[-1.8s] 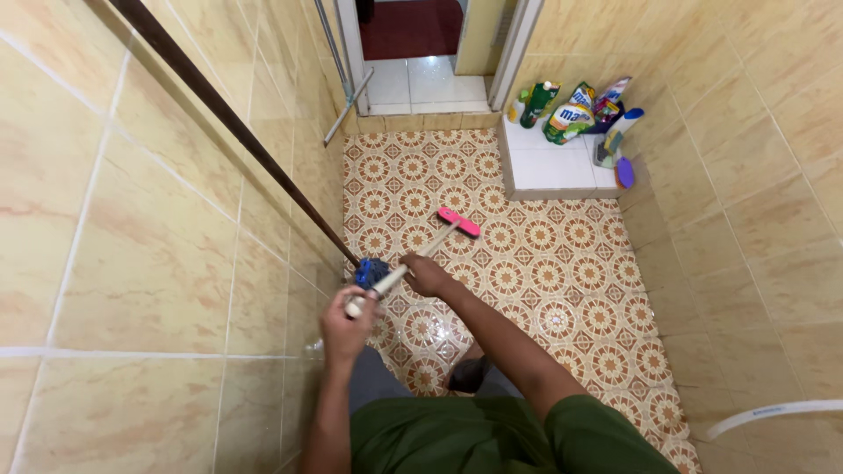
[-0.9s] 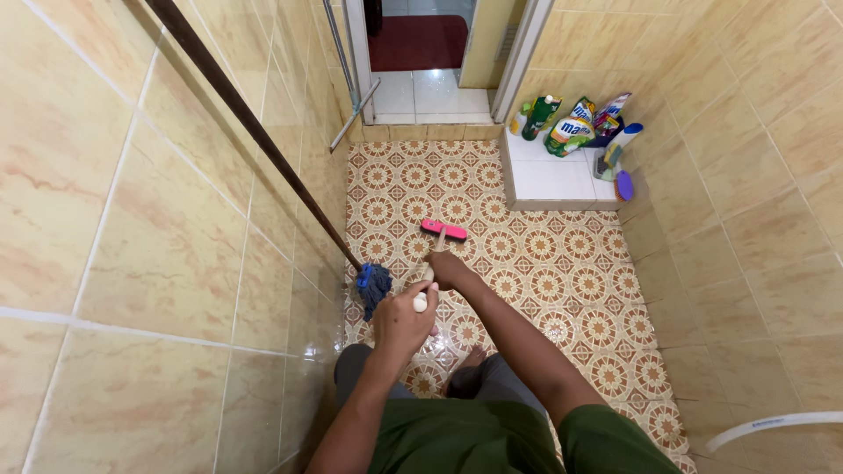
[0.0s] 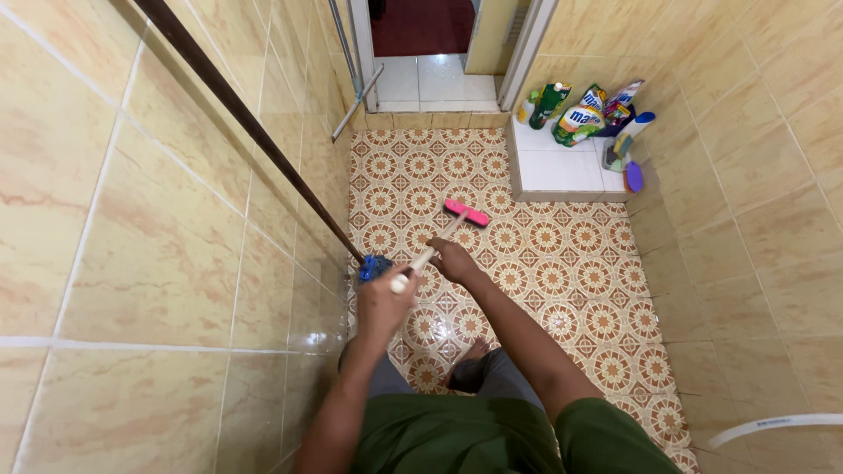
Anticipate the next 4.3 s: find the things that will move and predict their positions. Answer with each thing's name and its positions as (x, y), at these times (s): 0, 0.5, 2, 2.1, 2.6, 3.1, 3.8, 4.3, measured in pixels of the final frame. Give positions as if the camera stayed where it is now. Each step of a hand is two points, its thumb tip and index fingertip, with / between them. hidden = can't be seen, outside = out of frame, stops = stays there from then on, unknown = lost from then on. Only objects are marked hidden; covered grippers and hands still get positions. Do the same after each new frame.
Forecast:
pink scrub brush with long cream handle: (444, 236) (470, 237) (508, 270) (508, 270) (443, 256) (466, 242) (418, 245) (439, 231)
left hand: (416, 278)/(410, 267) (407, 258)/(400, 250) (435, 297)/(429, 286) (436, 296)/(430, 285) (381, 268)/(375, 263) (442, 317)/(439, 303) (364, 269)/(357, 266) (415, 303)/(409, 294)
right hand: (430, 258)/(428, 244) (436, 250)/(439, 240) (472, 281)/(475, 276) (472, 280)/(475, 274) (415, 268)/(416, 257) (454, 273)/(448, 255) (399, 262)/(398, 248) (431, 258)/(423, 249)

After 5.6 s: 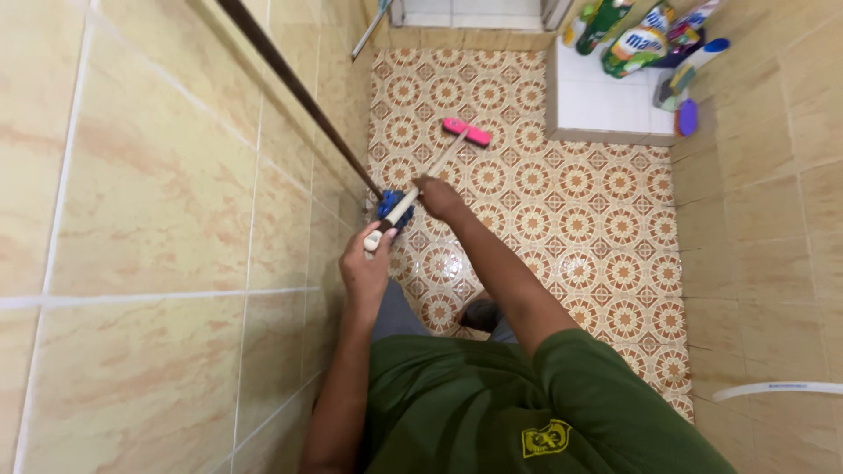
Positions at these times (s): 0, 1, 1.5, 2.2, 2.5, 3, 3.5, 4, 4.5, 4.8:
pink scrub brush with long cream handle: (433, 170) (467, 183) (491, 195) (533, 185) (521, 189) (533, 185) (523, 183) (532, 185) (536, 196) (559, 200)
left hand: (390, 231)/(376, 222) (423, 243)/(415, 230) (438, 234)/(430, 221) (489, 238)/(481, 221) (466, 221)/(458, 209) (485, 238)/(478, 221) (463, 217)/(456, 207) (476, 232)/(472, 220) (463, 201)/(454, 191) (481, 219)/(474, 206)
right hand: (417, 195)/(412, 181) (447, 206)/(447, 191) (466, 212)/(466, 198) (508, 206)/(506, 194) (488, 207)/(489, 193) (508, 202)/(506, 194) (488, 201)/(488, 188) (499, 205)/(501, 190) (495, 202)/(500, 190) (514, 211)/(516, 202)

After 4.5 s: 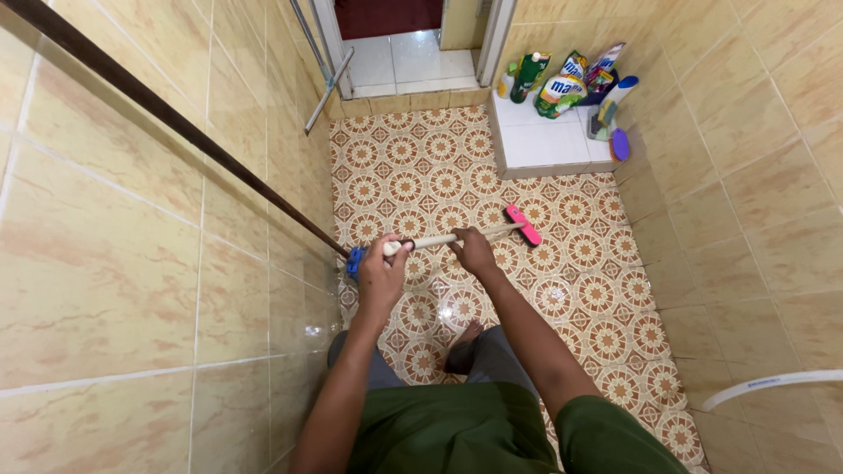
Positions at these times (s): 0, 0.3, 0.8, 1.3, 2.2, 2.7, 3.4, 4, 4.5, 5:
pink scrub brush with long cream handle: (481, 233) (504, 234) (470, 245) (498, 248) (490, 260) (508, 285) (512, 291) (526, 283) (474, 274) (511, 272)
left hand: (408, 248)/(399, 240) (430, 262)/(422, 251) (379, 241)/(370, 236) (407, 261)/(403, 254) (384, 253)/(381, 247) (401, 274)/(398, 266) (406, 282)/(398, 274) (434, 313)/(429, 301) (379, 291)/(371, 287) (450, 337)/(445, 318)
right hand: (449, 244)/(451, 232) (469, 250)/(469, 241) (432, 254)/(433, 244) (456, 254)/(460, 243) (447, 260)/(450, 251) (466, 284)/(466, 279) (466, 284)/(468, 279) (488, 286)/(489, 282) (435, 280)/(436, 272) (482, 291)/(484, 276)

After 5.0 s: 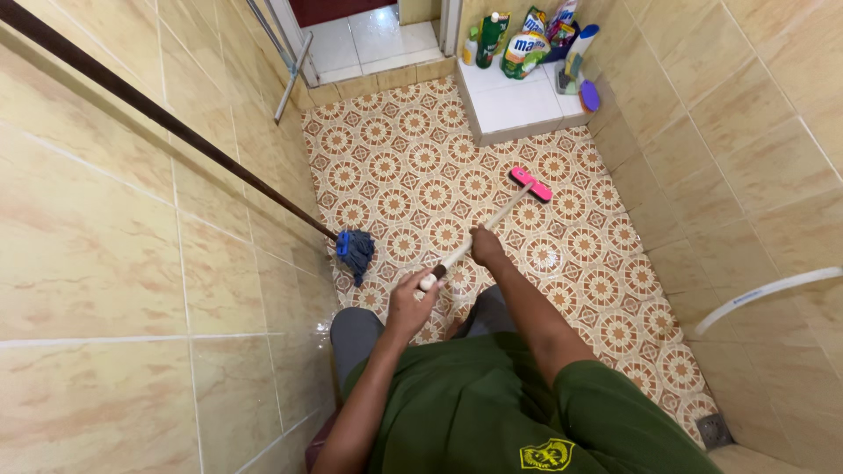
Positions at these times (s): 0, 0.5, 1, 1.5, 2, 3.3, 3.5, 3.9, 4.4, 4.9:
pink scrub brush with long cream handle: (493, 221) (459, 215) (444, 208) (463, 209) (413, 217) (400, 132) (401, 128) (407, 115) (385, 97) (381, 71)
left hand: (439, 288)/(433, 272) (386, 248)/(376, 237) (391, 264)/(383, 252) (414, 277)/(409, 263) (352, 258)/(347, 250) (369, 166)/(364, 161) (380, 163)/(376, 157) (411, 162)/(396, 158) (377, 128)/(369, 127) (374, 105)/(364, 106)
right hand: (469, 247)/(469, 233) (433, 233)/(437, 219) (422, 232)/(421, 220) (442, 236)/(439, 222) (392, 240)/(389, 225) (399, 187)/(389, 170) (401, 178)/(394, 168) (412, 163)/(403, 150) (382, 151)/(389, 139) (384, 128)/(382, 110)

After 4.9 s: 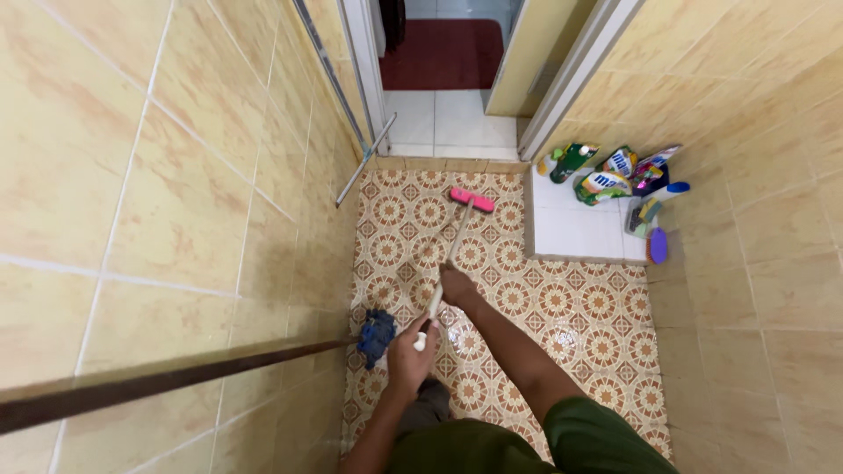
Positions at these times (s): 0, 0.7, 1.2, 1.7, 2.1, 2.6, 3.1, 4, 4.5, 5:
pink scrub brush with long cream handle: (453, 252) (423, 248) (447, 242) (469, 216) (449, 231) (433, 235) (460, 229) (456, 217) (417, 234) (405, 235)
left hand: (436, 326)/(426, 313) (394, 293)/(388, 288) (454, 315)/(434, 300) (477, 285)/(469, 271) (433, 299)/(430, 295) (399, 299)/(399, 296) (401, 285)/(399, 289) (401, 262)/(400, 266) (360, 288)/(359, 297) (356, 293)/(354, 295)
right hand: (439, 287)/(442, 265) (401, 284)/(410, 279) (443, 275)/(433, 254) (466, 257)/(459, 240) (433, 268)/(430, 262) (411, 271)/(401, 263) (432, 261)/(432, 256) (434, 244)/(430, 242) (399, 265)/(392, 259) (390, 269)/(386, 269)

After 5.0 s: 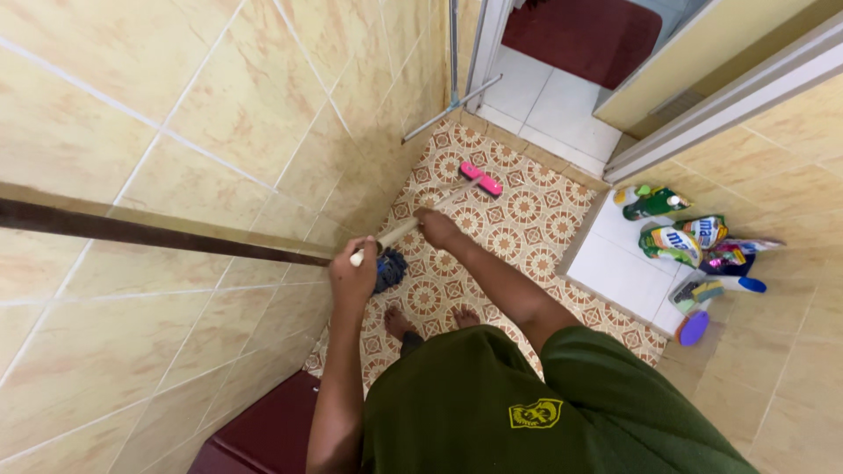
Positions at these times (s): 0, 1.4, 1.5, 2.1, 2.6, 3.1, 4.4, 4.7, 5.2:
pink scrub brush with long cream handle: (443, 204) (420, 195) (423, 188) (430, 170) (435, 183) (462, 182) (492, 192) (497, 205) (524, 203)
left hand: (371, 239)/(369, 239) (377, 252)/(376, 250) (396, 254)/(389, 246) (409, 237)/(400, 224) (385, 229)/(380, 221) (433, 247)/(425, 238) (453, 239)/(444, 229) (457, 233)/(450, 224) (490, 254)/(484, 242)
right hand: (417, 227)/(414, 225) (408, 226)/(399, 219) (417, 218)/(408, 213) (425, 195)/(416, 184) (419, 210)/(415, 200) (449, 217)/(442, 202) (473, 219)/(468, 207) (476, 227)/(473, 215) (503, 230)/(499, 218)

